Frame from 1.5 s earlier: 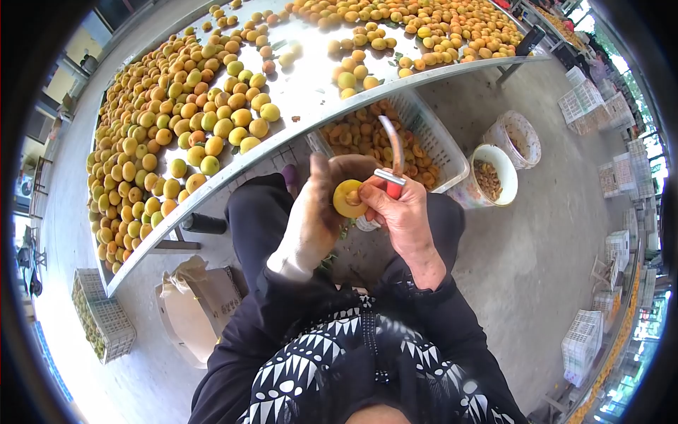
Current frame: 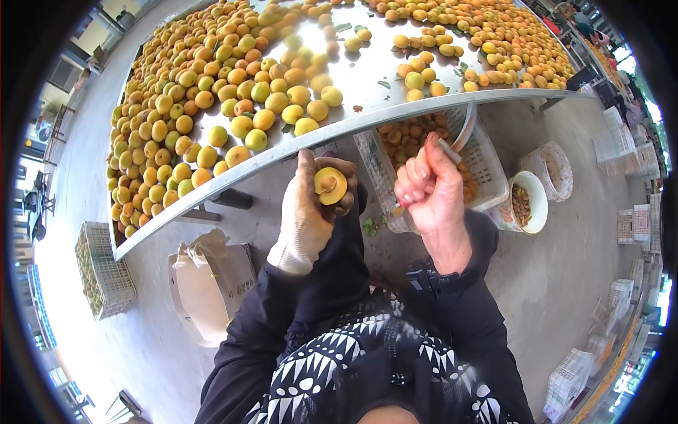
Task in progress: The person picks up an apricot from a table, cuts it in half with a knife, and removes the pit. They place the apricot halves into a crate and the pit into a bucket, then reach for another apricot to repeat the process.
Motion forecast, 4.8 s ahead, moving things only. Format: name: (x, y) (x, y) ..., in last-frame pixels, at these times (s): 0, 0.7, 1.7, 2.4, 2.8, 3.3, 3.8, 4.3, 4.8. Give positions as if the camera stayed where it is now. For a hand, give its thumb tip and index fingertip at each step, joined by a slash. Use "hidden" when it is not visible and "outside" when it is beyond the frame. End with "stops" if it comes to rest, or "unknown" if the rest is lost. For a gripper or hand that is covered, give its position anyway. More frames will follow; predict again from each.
curved knife with red handle: (451, 152) (397, 161) (391, 136) (381, 143) (375, 146) (395, 154) (395, 155) (376, 184) (374, 150)
yellow apricot half: (329, 185) (328, 193) (329, 199) (320, 208) (317, 209) (311, 202) (320, 202) stops
brown apricot pit: (328, 184) (326, 190) (325, 197) hidden hidden (311, 198) (319, 201) stops
left hand: (299, 151)/(347, 167) (298, 166)/(334, 172) (298, 167)/(330, 181) (302, 168)/(330, 190) (302, 170)/(329, 193) (287, 169)/(325, 179) (284, 163)/(331, 188) (291, 164)/(329, 185) (288, 166)/(325, 186)
right hand: (440, 137)/(432, 178) (360, 141)/(348, 149) (366, 119)/(358, 140) (360, 123)/(369, 158) (357, 126)/(360, 155) (374, 130)/(351, 131) (375, 132)/(340, 137) (336, 162)/(328, 166) (350, 133)/(335, 155)

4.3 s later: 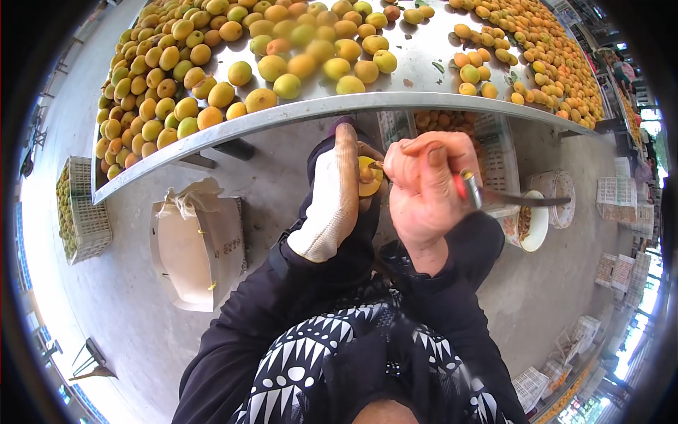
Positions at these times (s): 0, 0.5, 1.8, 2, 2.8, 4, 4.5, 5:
curved knife with red handle: (472, 191) (472, 149) (482, 149) (417, 163) (461, 162) (478, 160) (463, 182) (466, 142)
yellow apricot half: (369, 176) (364, 180) (346, 183) (353, 186) (368, 168) (366, 177) stops
brown apricot pit: (367, 175) (361, 178) (344, 183) (350, 187) (365, 165) hidden hidden (358, 177)
left hand: (345, 126)/(377, 162) (339, 128)/(372, 162) (337, 124)/(372, 174) (336, 115)/(374, 161) (345, 126)/(375, 152) (350, 145)/(366, 159) (349, 148)/(363, 161) (348, 142)/(365, 158)
right hand: (434, 149)/(414, 148) (449, 119)/(421, 136) (461, 117)/(443, 136) (380, 160)/(377, 156) (434, 145)/(430, 163) (449, 127)/(433, 158) (420, 141)/(411, 162) (449, 112)/(431, 150)

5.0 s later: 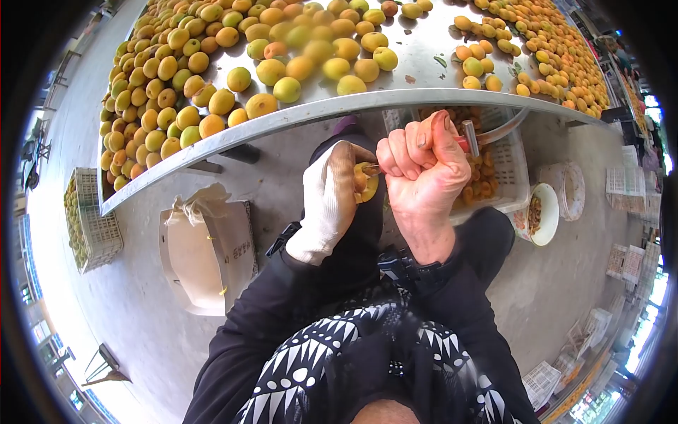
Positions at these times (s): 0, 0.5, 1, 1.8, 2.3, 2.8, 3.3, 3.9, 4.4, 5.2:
curved knife with red handle: (470, 141) (430, 137) (433, 118) (458, 160) (500, 195) (503, 224) (534, 236) (526, 240) (578, 278) (512, 209)
yellow apricot half: (364, 182) (356, 186) (350, 181) (371, 164) (470, 202) (479, 222) (493, 238) (493, 243) (483, 174) hidden
brown apricot pit: (361, 181) (353, 178) (345, 176) (366, 164) (420, 197) (461, 226) (493, 250) (498, 246) (568, 265) hidden
left hand: (349, 146)/(368, 160) (346, 138)/(352, 171) (343, 136)/(357, 160) (342, 121)/(385, 135) (449, 219)/(472, 184) (474, 242)/(484, 207) (490, 275)/(503, 213) (481, 264)/(504, 227) (481, 181)/(484, 170) (452, 220)/(457, 200)
right hand: (452, 110)/(435, 151) (382, 138)/(374, 156) (395, 116)/(389, 140) (407, 164)/(416, 158) (477, 204)/(465, 206) (486, 232)/(490, 212) (506, 242)/(507, 241) (510, 241)/(507, 243) (576, 267)/(573, 261) (497, 205)/(493, 203)

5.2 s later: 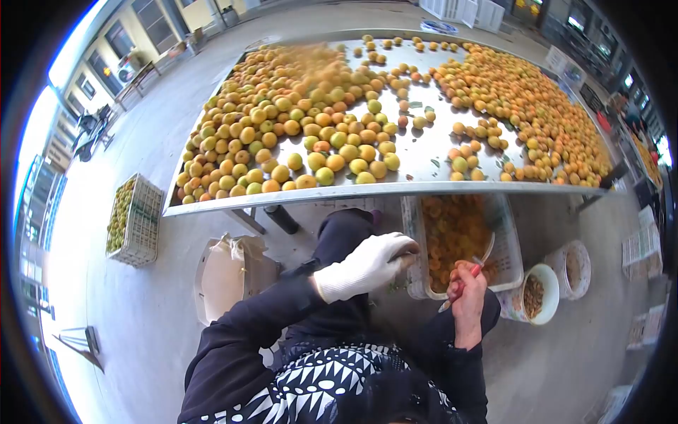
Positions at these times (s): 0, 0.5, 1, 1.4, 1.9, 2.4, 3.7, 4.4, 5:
curved knife with red handle: (478, 267) (437, 271) (434, 268) (450, 285) (454, 264) (476, 304) (414, 317) (417, 312) (412, 289)
orange apricot: hidden (278, 122) (296, 138) (322, 161) (385, 220) (435, 296) (398, 274) (406, 278) (410, 256)
left hand: (408, 257)/(414, 246) (280, 129)/(279, 123) (291, 128)/(287, 115) (293, 126)/(288, 112) (383, 239)/(383, 197) (429, 317)/(437, 270) (401, 305)/(401, 245) (410, 308)/(404, 249) (398, 242)/(412, 244)
right hand: (463, 265)/(461, 264) (422, 274)/(425, 273) (415, 270)/(419, 270) (432, 286)/(434, 287) (436, 267)/(434, 266) (448, 305)/(448, 293) (398, 323)/(413, 315) (403, 314)/(415, 314) (398, 296)/(411, 297)

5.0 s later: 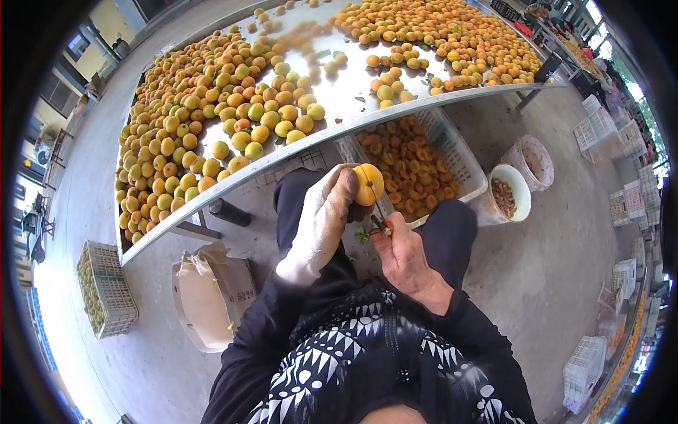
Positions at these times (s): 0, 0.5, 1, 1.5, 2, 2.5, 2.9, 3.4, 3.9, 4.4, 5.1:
curved knife with red handle: (382, 220) (382, 217) (380, 218) (382, 216) (385, 213) (392, 220) (397, 155) (408, 177) (427, 170) (427, 174) (435, 123)
orange apricot: (367, 184) (366, 178) (361, 185) (361, 182) (364, 180) (357, 179) (363, 179) (370, 180) (340, 167) (332, 180) (331, 177)
orange apricot half: hidden hidden hidden hidden hidden hidden hidden (386, 192) (396, 190) (390, 195) (356, 141)
left hand: (348, 172)/(364, 173) (348, 168)/(366, 171) (350, 166)/(361, 178) (354, 166)/(368, 164) (345, 159)/(369, 176) (336, 153)/(367, 173) (388, 175)/(389, 169) (348, 153)/(375, 169) (310, 143)/(353, 145) (312, 152)/(348, 166) (302, 152)/(347, 162)
right hand: (372, 233)/(385, 229) (373, 227)/(387, 224) (372, 229)/(389, 225) (376, 227)/(393, 226) (383, 224)/(396, 220) (397, 217)/(409, 223) (388, 160)/(380, 182) (392, 172)/(392, 184) (418, 176)/(399, 176) (409, 186)/(397, 178) (421, 124)/(416, 125)

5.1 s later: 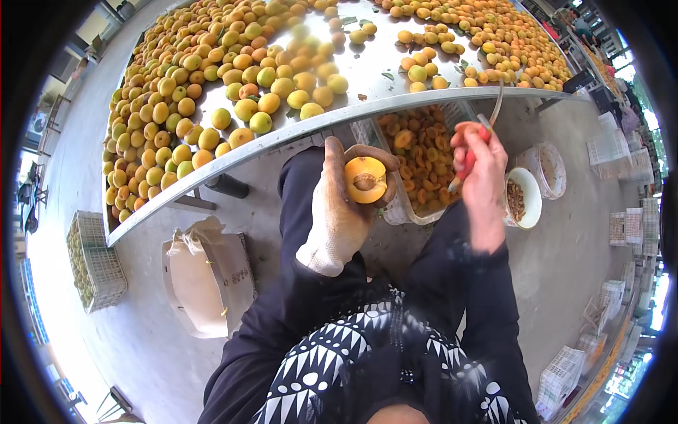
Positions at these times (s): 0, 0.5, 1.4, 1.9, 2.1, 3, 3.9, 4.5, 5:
curved knife with red handle: (485, 128) (540, 174) (473, 169) (414, 135) (404, 133) (404, 157) (416, 240) (510, 226) (550, 229)
orange apricot: (366, 180) (390, 190) (378, 183) (342, 191) (340, 193) (332, 189) (369, 201) (413, 86) hidden
left hand: (331, 142)/(388, 163) (356, 146)/(404, 173) (350, 149)/(383, 168) (313, 157)/(341, 175) (313, 159)/(339, 177) (308, 158)/(346, 177) (355, 173)/(378, 185) (422, 66)/(422, 73) (453, 170)/(443, 168)
right hand: (470, 126)/(463, 125) (524, 161)/(489, 162) (440, 137)/(421, 142) (380, 119)/(366, 132) (370, 118)/(360, 132) (375, 161)/(376, 167) (408, 248)/(413, 244) (495, 221)/(491, 223) (536, 222)/(533, 223)

